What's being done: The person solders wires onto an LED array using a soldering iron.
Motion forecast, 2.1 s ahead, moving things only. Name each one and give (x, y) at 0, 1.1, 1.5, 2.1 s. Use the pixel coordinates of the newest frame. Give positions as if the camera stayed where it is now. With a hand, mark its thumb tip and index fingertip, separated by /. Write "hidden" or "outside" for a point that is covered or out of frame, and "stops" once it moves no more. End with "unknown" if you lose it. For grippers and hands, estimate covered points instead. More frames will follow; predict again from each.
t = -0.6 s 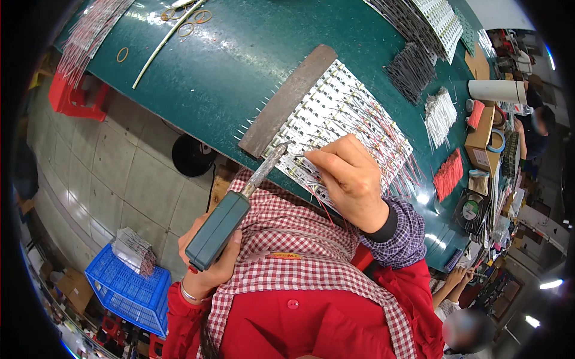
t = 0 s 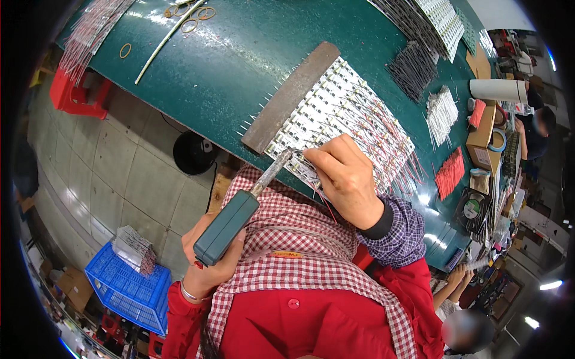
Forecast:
right hand: (319, 164)/(311, 155) (309, 167)/(307, 163) stops

